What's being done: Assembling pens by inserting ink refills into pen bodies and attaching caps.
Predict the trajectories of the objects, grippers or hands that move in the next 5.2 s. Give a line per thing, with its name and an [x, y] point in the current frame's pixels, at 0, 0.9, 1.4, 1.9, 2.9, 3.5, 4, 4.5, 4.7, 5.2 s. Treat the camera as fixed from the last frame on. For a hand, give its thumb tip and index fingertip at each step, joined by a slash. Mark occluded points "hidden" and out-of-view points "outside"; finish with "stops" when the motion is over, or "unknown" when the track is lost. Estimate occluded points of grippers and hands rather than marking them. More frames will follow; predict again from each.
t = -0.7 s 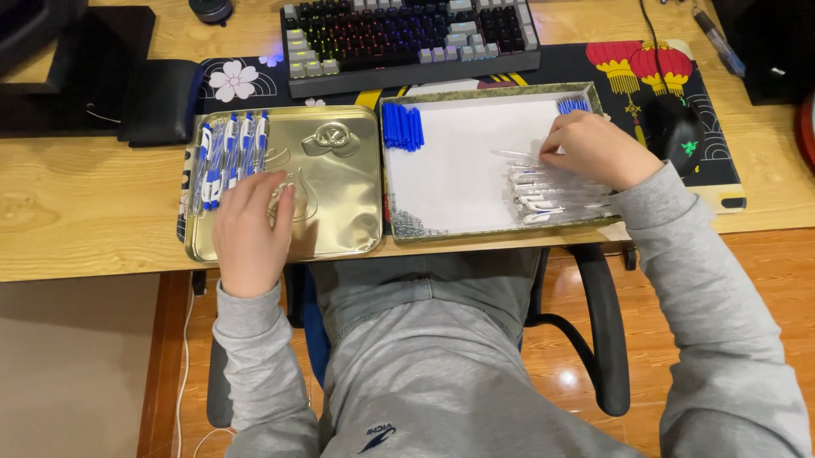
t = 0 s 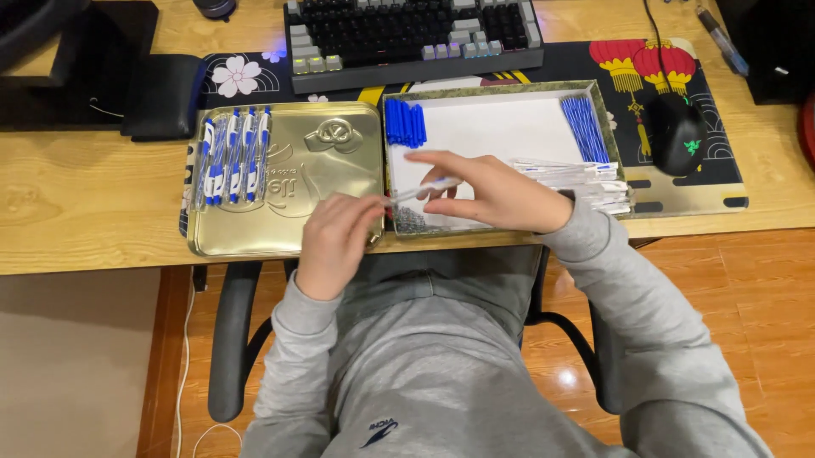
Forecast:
clear pen barrel with white and blue grip: [422, 192] [300, 146] [301, 152] [312, 156] hidden hidden [407, 231] [409, 228] [408, 229] [398, 228]
left hand: [378, 211]/[381, 199] [301, 196]/[277, 150] [307, 197]/[277, 150] [313, 199]/[285, 152] [388, 228]/[419, 195] [408, 233]/[433, 204] [409, 234]/[421, 208] [407, 232]/[420, 210] [408, 233]/[419, 211] [407, 231]/[413, 209]
right hand: [430, 205]/[414, 171] [426, 198]/[406, 191] [422, 198]/[406, 195] [433, 194]/[415, 188] [432, 210]/[421, 206] [444, 208]/[428, 206] [556, 133]/[569, 124] [580, 146]/[592, 139] [581, 140]/[593, 134] [577, 105]/[578, 99]

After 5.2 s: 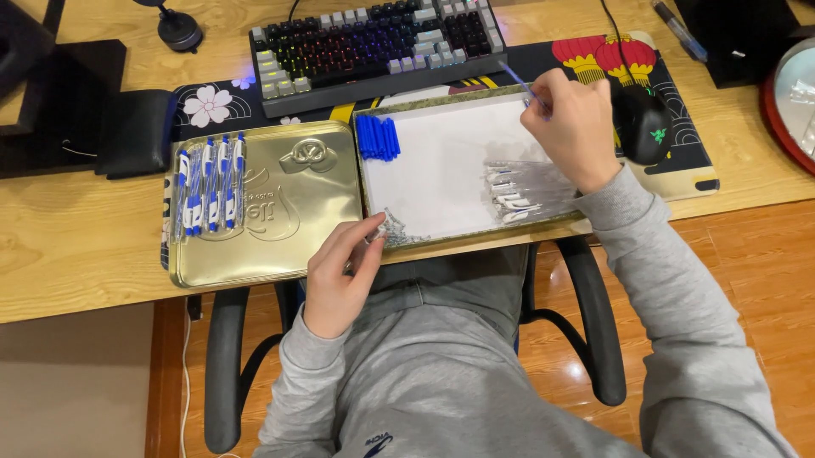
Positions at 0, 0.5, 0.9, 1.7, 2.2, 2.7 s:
clear pen barrel with white and blue grip: [369, 240] [377, 252] [379, 260] [389, 263] stops
thin blue ink refill: [525, 87] [435, 225] [422, 239] hidden hidden hidden
left hand: [379, 242]/[383, 220] [393, 247]/[398, 230] [399, 249]/[406, 241] [402, 258]/[413, 251] [402, 259]/[412, 249] [407, 262]/[416, 257]
right hand: [539, 102]/[538, 96] [463, 216]/[448, 218] [462, 238]/[440, 235] [413, 156]/[398, 141] [413, 157]/[401, 146] [428, 152]/[421, 158]

